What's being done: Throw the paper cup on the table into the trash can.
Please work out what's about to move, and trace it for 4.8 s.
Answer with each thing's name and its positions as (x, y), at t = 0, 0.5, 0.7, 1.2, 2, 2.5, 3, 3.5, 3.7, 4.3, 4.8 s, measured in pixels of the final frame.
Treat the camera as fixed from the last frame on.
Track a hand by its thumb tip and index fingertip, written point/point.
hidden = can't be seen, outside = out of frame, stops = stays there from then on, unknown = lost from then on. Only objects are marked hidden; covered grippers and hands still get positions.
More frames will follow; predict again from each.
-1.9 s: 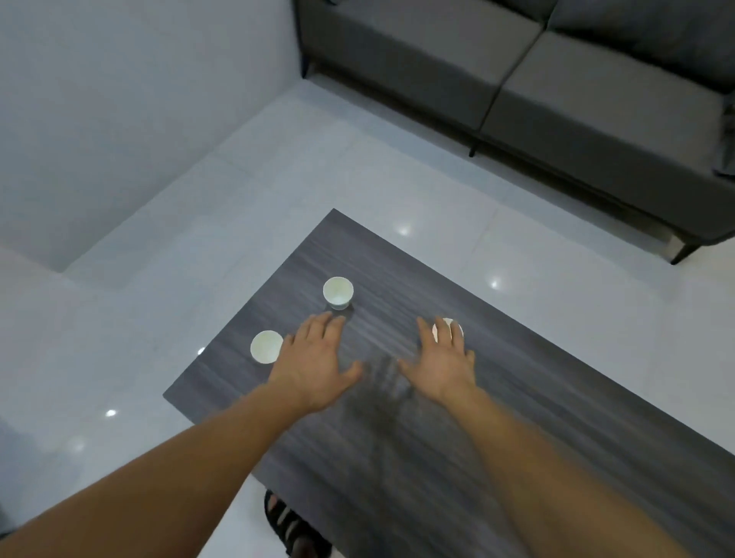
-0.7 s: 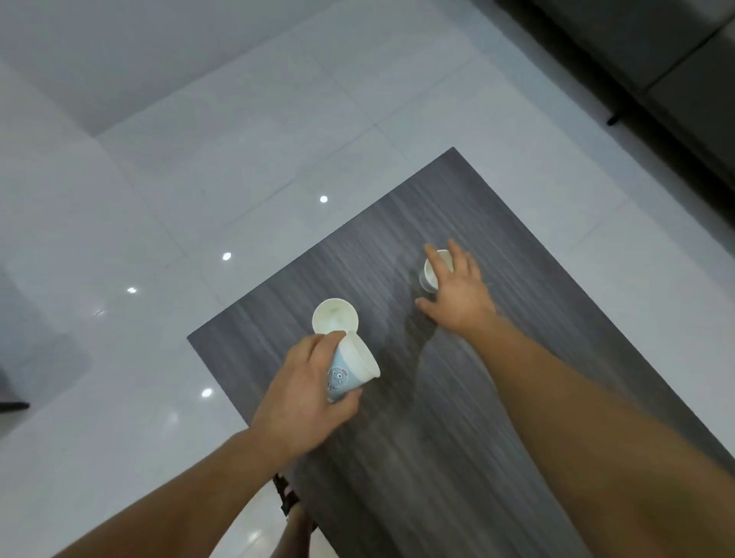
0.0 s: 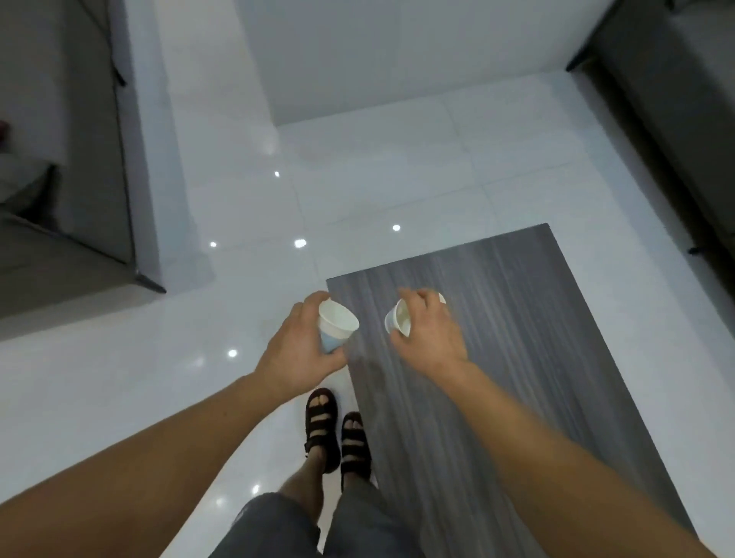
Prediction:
white and blue paper cup: (335, 324) (83, 524) outside hidden hidden hidden hidden hidden hidden outside outside
white and blue paper cup: (400, 319) (193, 422) outside outside hidden hidden hidden hidden hidden outside outside
left hand: (348, 350)/(328, 294) outside/(12, 520) outside unknown
right hand: (394, 327)/(402, 291) (179, 451)/(158, 389) outside unknown

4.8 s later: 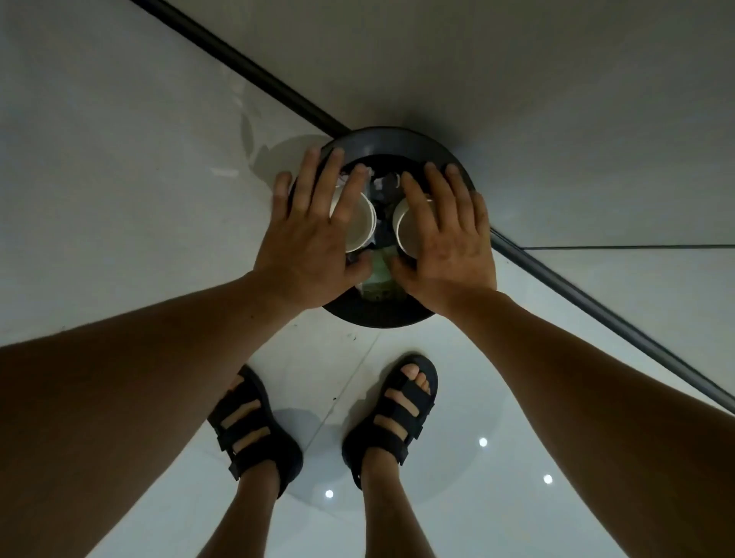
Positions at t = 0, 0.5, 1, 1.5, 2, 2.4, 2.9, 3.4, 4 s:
left hand: (370, 252)/(355, 168) (372, 258)/(365, 180) (456, 298)/(445, 89) unknown
right hand: (385, 249)/(411, 176) (384, 261)/(403, 180) (533, 347)/(670, 199) unknown

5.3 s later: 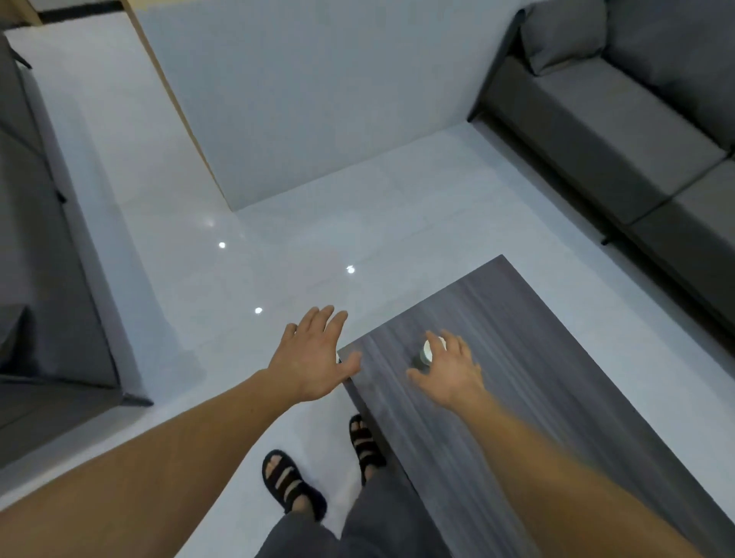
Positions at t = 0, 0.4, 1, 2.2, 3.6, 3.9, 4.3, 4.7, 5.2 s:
white and blue paper cup: (431, 351) (431, 351) (313, 348) hidden hidden hidden hidden hidden hidden
left hand: (357, 350)/(342, 307) (372, 330)/(355, 306) (322, 370)/(289, 334) unknown
right hand: (409, 367)/(432, 329) (420, 360)/(424, 326) (307, 352)/(304, 316) unknown

